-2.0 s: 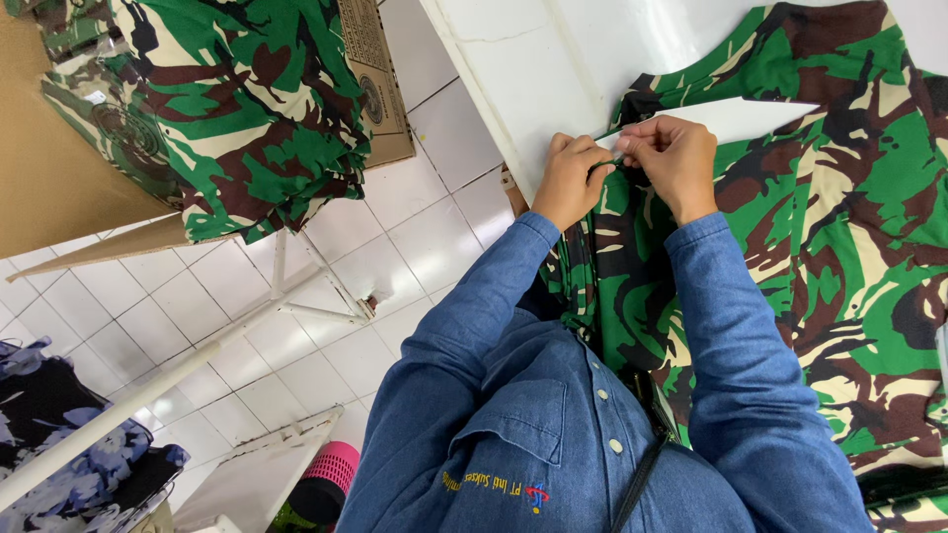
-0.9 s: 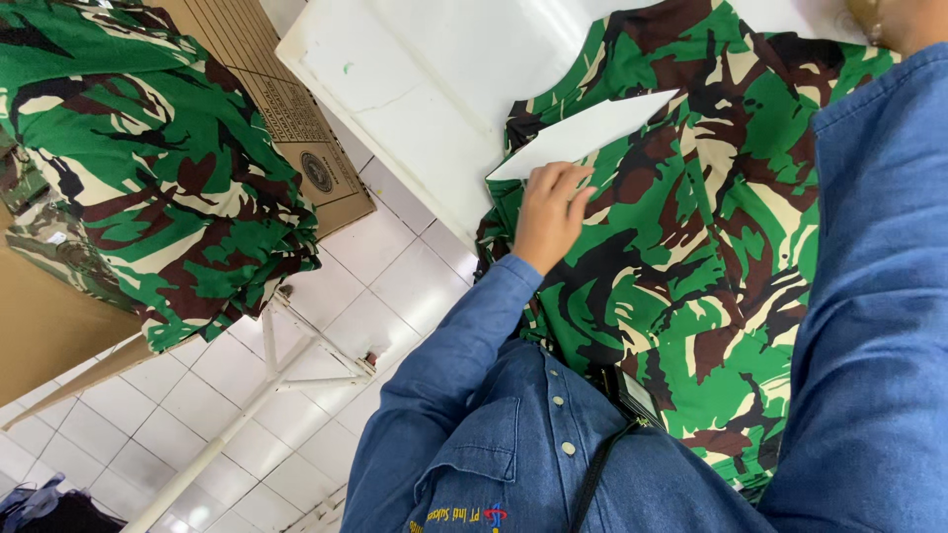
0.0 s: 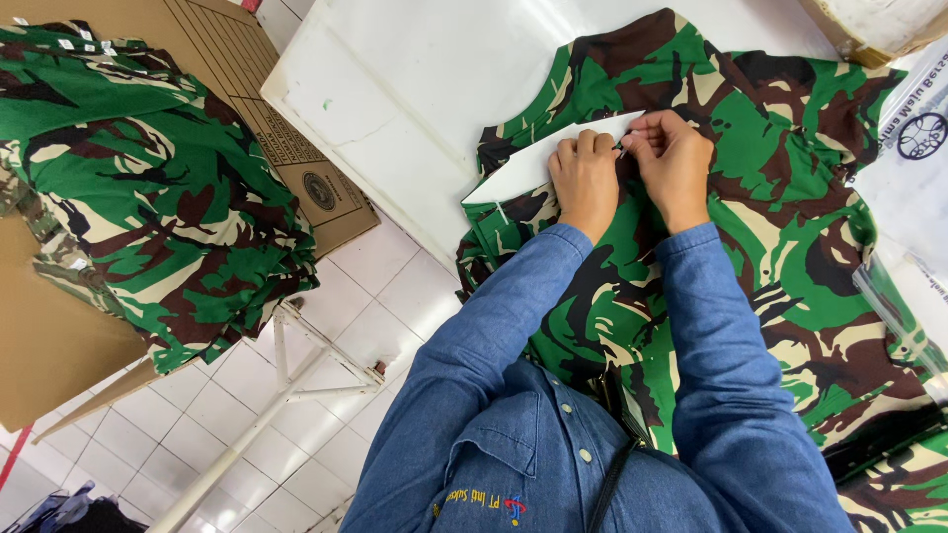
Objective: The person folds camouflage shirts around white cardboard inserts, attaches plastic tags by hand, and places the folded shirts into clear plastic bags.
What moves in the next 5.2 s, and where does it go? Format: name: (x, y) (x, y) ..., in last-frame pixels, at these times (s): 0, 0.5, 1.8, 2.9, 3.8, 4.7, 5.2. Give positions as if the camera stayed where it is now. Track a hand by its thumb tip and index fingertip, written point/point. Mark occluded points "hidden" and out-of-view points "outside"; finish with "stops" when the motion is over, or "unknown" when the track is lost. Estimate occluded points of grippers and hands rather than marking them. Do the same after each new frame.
clear printed plastic bag: (907, 170) (907, 170) outside (580, 279) (572, 259) (601, 78) (626, 97)
left hand: (620, 153)/(607, 151) (613, 153)/(609, 156) (530, 293)/(539, 281) (572, 352)/(583, 335) (537, 302)/(501, 275) (502, 98)/(505, 30) (495, 125)/(530, 80)
right hand: (628, 145)/(634, 135) (608, 135)/(614, 128) outside (587, 293)/(581, 283) (642, 295)/(656, 267) (657, 94)/(696, 37) (687, 157)/(682, 114)

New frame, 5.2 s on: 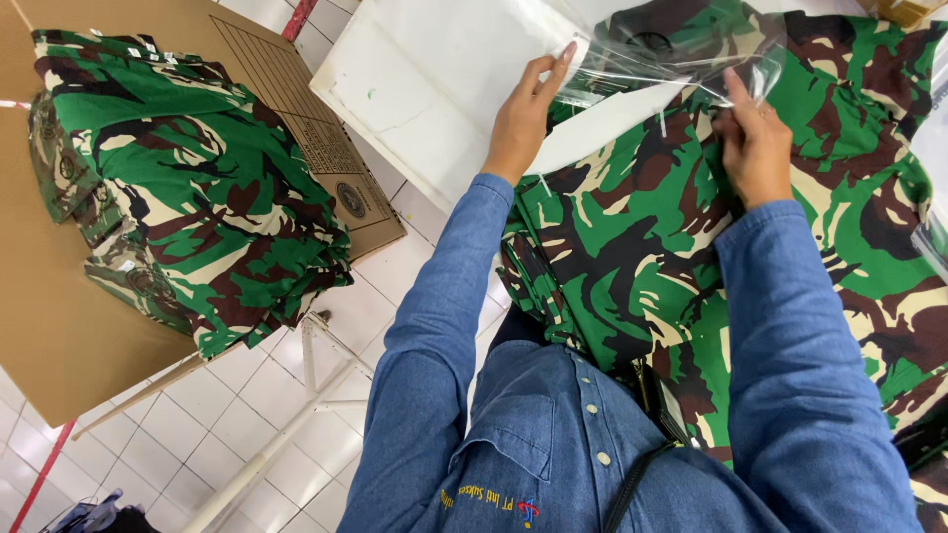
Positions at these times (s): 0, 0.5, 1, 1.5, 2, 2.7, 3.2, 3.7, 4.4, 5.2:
camouflage shirt: (637, 230) (637, 230) (638, 233) (647, 243) (644, 246) (728, 307) (695, 299) (730, 267) (714, 315) (714, 302)
white cardboard insert: (600, 129) (600, 129) (592, 137) (604, 126) (608, 129) (799, 207) (797, 207) (819, 187) hidden hidden
clear printed plastic bag: (667, 59) (659, 79) (625, 78) (611, 75) (611, 97) (762, 254) (715, 270) (719, 265) (704, 294) (687, 266)
left hand: (534, 101)/(573, 47) (523, 150)/(525, 132) (509, 166)/(516, 138) (519, 223)/(524, 188) (549, 215)/(528, 185) (627, 346)/(625, 342) (606, 344)/(591, 339) (613, 326)/(583, 330) (584, 339)/(584, 334) (568, 353)/(604, 357)
right hand: (728, 123)/(723, 76) (741, 195)/(710, 191) (538, 231)/(533, 214) (533, 220)/(525, 203) (695, 107)/(693, 110) (790, 388)/(779, 374) (716, 405)/(713, 411) (721, 377)/(717, 398) (573, 356)/(584, 358) (675, 439)/(729, 431)

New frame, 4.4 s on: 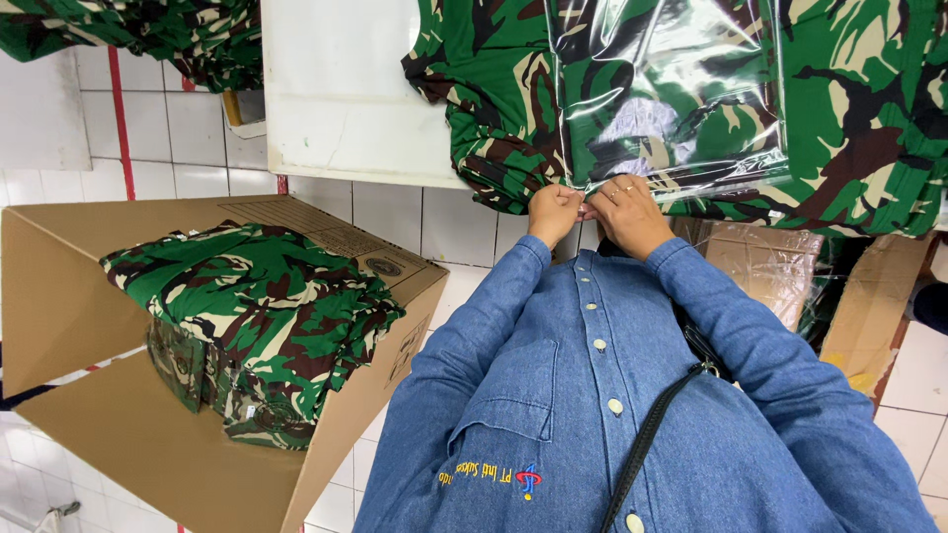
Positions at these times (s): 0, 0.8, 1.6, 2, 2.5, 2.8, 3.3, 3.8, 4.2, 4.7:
camouflage shirt: (670, 81) (650, 66) (653, 67) (644, 49) (558, 73) (110, 330) (182, 372) (182, 372) hidden hidden
clear printed plastic bag: (670, 89) (639, 82) (647, 80) (640, 60) (561, 71) (116, 329) (182, 372) (182, 372) hidden hidden
camouflage shirt: (815, 111) (815, 111) (815, 111) (815, 111) (815, 111) (815, 111) (658, 37) (641, 57) (666, 62) (637, 54)
left hand: (585, 198)/(585, 196) (584, 222)/(609, 195) (578, 185)/(582, 189) (560, 157)/(551, 140) (496, 125)/(490, 135) (86, 385)/(57, 414) (469, 150)/(461, 167) (480, 215)/(481, 216) (459, 186)/(436, 173) (592, 164)/(571, 122)
right hand: (579, 213)/(591, 207) (732, 214)/(762, 155) (765, 143)/(767, 151) (785, 105)/(809, 79) (762, 112)/(789, 66) (748, 136)/(776, 97) (740, 155)/(761, 112) (743, 164)/(771, 119) (886, 57)/(903, 28) outside

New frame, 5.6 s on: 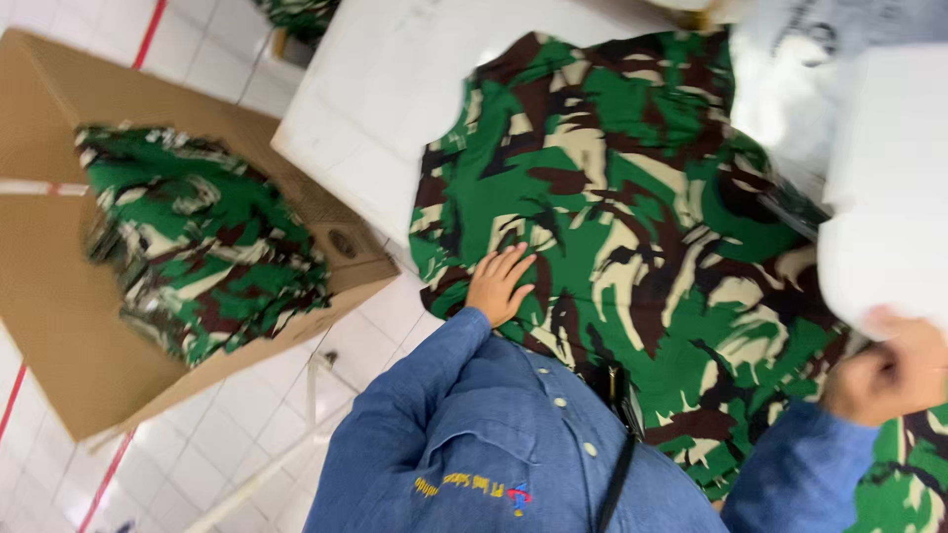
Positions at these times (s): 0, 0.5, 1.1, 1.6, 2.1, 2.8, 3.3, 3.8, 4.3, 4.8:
camouflage shirt: (622, 237) (622, 237) (622, 237) (622, 237) (616, 235) (626, 232) (627, 248) (633, 259) (644, 260) (635, 258)
white cardboard insert: (737, 237) (585, 234) (534, 172) (546, 171) (546, 180) stops
left hand: (527, 290)/(527, 261) (508, 250)/(489, 262) (491, 228)/(486, 222) (517, 185)/(503, 127) (515, 189)/(505, 133) (512, 189)/(505, 134) (499, 172)/(511, 153) (494, 167)/(509, 160) (486, 157)/(491, 161) (483, 171)/(488, 185)

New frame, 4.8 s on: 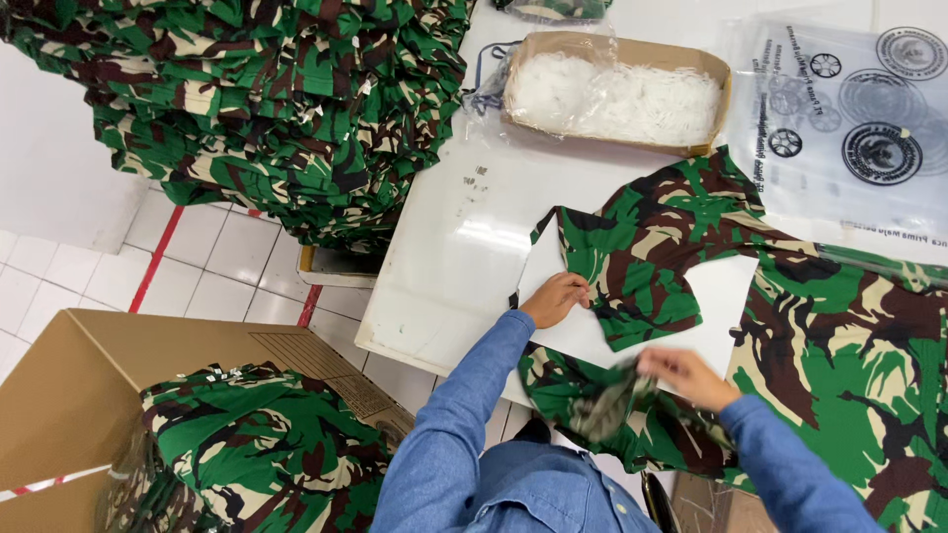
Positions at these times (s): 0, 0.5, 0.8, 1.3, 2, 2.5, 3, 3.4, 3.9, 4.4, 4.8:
camouflage shirt: (741, 333) (701, 321) (701, 300) (704, 291) (687, 244) (702, 265) (712, 266) (721, 267) (732, 305) (749, 351) (758, 351)
small clear plastic clip: hidden hidden hidden hidden (556, 90) (556, 136) (549, 260) (548, 263) (546, 267) (564, 271) (580, 275)
left hand: (593, 296)/(596, 307) (564, 251)/(564, 244) (587, 258)/(571, 253) (576, 279)/(563, 276) (574, 278)/(563, 286) (572, 274)/(564, 277) (568, 281)/(548, 270) (566, 280)/(549, 262) (559, 275)/(547, 266) (690, 374)/(700, 340) (688, 342)/(676, 339)
right hand: (648, 376)/(644, 385) (585, 296)/(581, 272) (575, 301)/(584, 288) (566, 265)/(572, 263) (554, 93)/(557, 94) (562, 138)/(551, 140) (560, 264)/(552, 259) (557, 265)/(557, 265) (566, 273)/(559, 270) (821, 431)/(831, 401) (943, 457)/(928, 427)

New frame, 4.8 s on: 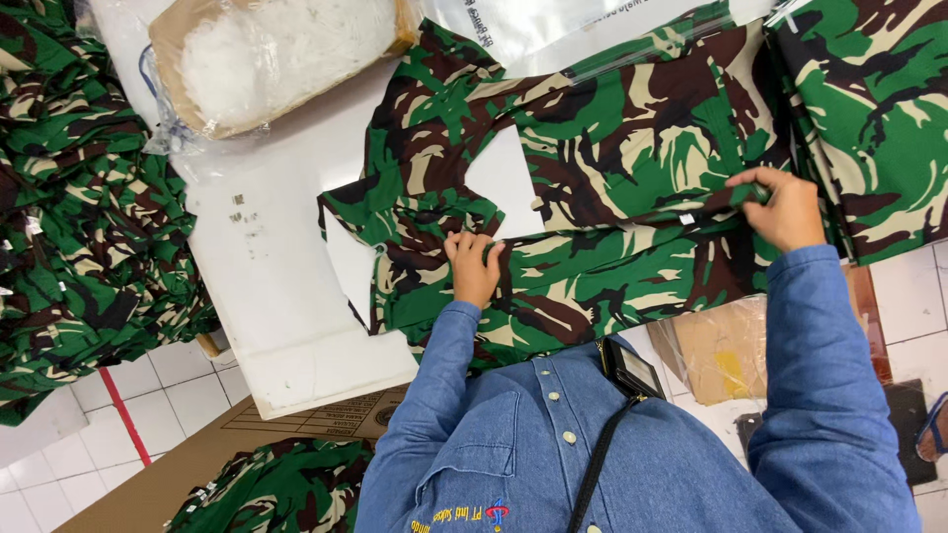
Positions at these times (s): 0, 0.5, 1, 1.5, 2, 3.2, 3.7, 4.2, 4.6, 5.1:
camouflage shirt: (563, 215) (564, 194) (557, 181) (564, 193) (576, 189) (571, 175) (561, 188) (578, 204) (566, 210) (493, 221)
white cardboard insert: (437, 237) (437, 237) (437, 237) (437, 237) (437, 237) (437, 237) (437, 237) (437, 237) (437, 237) (407, 248)
left hand: (503, 246)/(495, 248) (486, 170)/(468, 147) (460, 169)/(481, 169) (472, 202)/(488, 190) (470, 200)/(486, 193) (662, 140)/(671, 122) (678, 163)/(677, 148) (543, 156)/(500, 129) (567, 175)/(539, 142) (415, 315)/(400, 327)
right hand: (747, 207)/(727, 187) (601, 106)/(593, 96) (570, 93)/(571, 99) (764, 102)/(753, 81) (747, 84)/(767, 75) (709, 133)/(709, 92) (728, 152)/(753, 127) (728, 92)/(740, 103) (720, 150)/(723, 127) (339, 269)/(317, 225)

